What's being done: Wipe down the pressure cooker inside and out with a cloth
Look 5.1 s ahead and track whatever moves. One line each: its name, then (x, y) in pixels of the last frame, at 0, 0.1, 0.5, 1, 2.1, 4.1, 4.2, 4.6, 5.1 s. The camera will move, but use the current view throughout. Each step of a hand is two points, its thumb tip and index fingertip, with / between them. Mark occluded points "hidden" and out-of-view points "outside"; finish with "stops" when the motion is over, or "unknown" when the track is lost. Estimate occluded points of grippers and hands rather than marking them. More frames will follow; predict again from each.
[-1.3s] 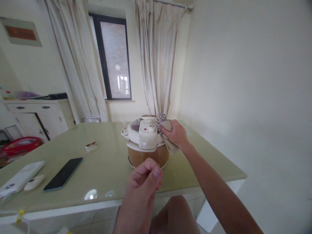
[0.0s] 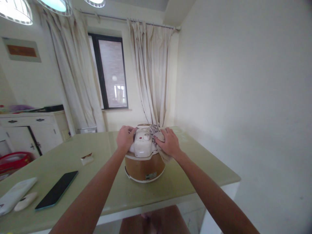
beige patterned cloth: (160, 141) (160, 139) (166, 135) (168, 137) (160, 138) (171, 145) (168, 146) (152, 150) (154, 137)
right hand: (155, 137)/(159, 132) (154, 136)/(157, 132) (162, 130)/(164, 131) (164, 127)/(166, 130) (154, 131)/(157, 132) (172, 135)/(167, 138) unknown

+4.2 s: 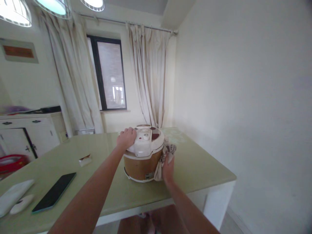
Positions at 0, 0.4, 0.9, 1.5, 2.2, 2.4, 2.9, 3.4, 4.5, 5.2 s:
beige patterned cloth: (166, 146) (150, 150) (152, 137) (150, 146) (157, 174) (155, 159) (160, 172) (132, 154) (147, 141) (160, 176)
left hand: (133, 135)/(135, 134) (134, 135)/(135, 133) (136, 130)/(132, 132) (154, 154)/(145, 135) (158, 187)/(159, 178) (169, 165)/(175, 159) (163, 179)/(165, 177) (133, 153)/(132, 148) (151, 153)/(149, 145) (157, 183)/(159, 184)

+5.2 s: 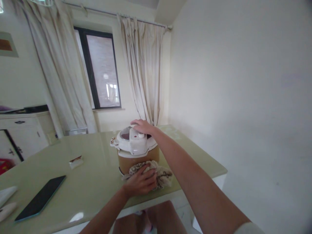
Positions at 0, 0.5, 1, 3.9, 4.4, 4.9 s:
beige patterned cloth: (155, 174) (111, 162) (113, 161) (124, 136) (124, 137) (139, 155)
white and gold pressure cooker: (138, 152) (139, 152) (139, 152) (140, 151) (139, 152) (135, 141)
left hand: (152, 181)/(155, 182) (116, 159)/(114, 157) (114, 158)/(109, 157) (129, 126)/(125, 129) (129, 136)/(125, 134) (157, 166)/(157, 161)

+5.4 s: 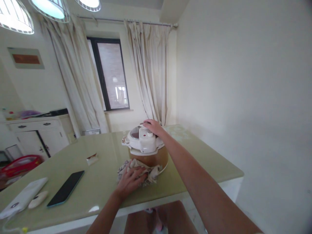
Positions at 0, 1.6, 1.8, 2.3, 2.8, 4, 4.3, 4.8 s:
beige patterned cloth: (139, 170) hidden (152, 163) (133, 148) (134, 150) (150, 136) (155, 137) (152, 138)
white and gold pressure cooker: (147, 150) (146, 151) (146, 146) (149, 151) (148, 151) (153, 154) stops
right hand: (143, 124)/(142, 123) (143, 125)/(142, 123) (142, 125)/(142, 123) (143, 125)/(142, 123) (143, 125)/(142, 123) (148, 124)/(148, 124) stops

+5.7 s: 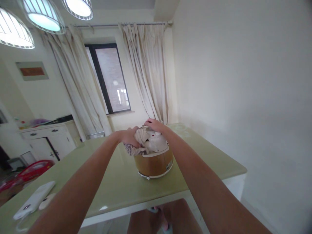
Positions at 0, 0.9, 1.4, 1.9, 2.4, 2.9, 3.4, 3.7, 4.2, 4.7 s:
beige patterned cloth: (137, 141) (132, 141) (130, 140) (130, 139) (129, 134) (140, 136) (147, 138) (146, 137) (157, 137) (142, 139)
right hand: (145, 124)/(144, 125) (145, 124)/(144, 125) (145, 124)/(144, 125) (145, 124)/(145, 125) (145, 124)/(145, 125) (146, 123)/(145, 126) (146, 127)/(145, 126) (145, 119)/(144, 126) (145, 115)/(143, 125) (145, 116)/(142, 126)

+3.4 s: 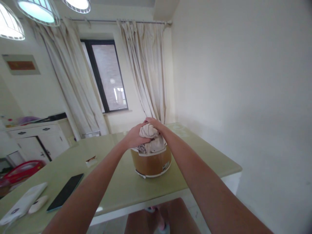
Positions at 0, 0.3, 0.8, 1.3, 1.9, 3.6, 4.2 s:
beige patterned cloth: (147, 136) (145, 136) (157, 136) (141, 138) (158, 147) (147, 139) (124, 138)
white and gold pressure cooker: (151, 153) (150, 152) (151, 154) (150, 152) (143, 145) (151, 153) (150, 149)
left hand: (151, 140)/(151, 126) (148, 138)/(148, 128) (158, 138)/(157, 126) (141, 139)/(138, 134) (163, 164)/(166, 150) (147, 141)/(147, 130) (131, 137)/(130, 136)
right hand: (145, 125)/(143, 125) (144, 118)/(143, 124) (144, 114)/(141, 124) (145, 114)/(141, 125) (146, 115)/(141, 124) (147, 117)/(142, 123) (145, 118)/(142, 123)

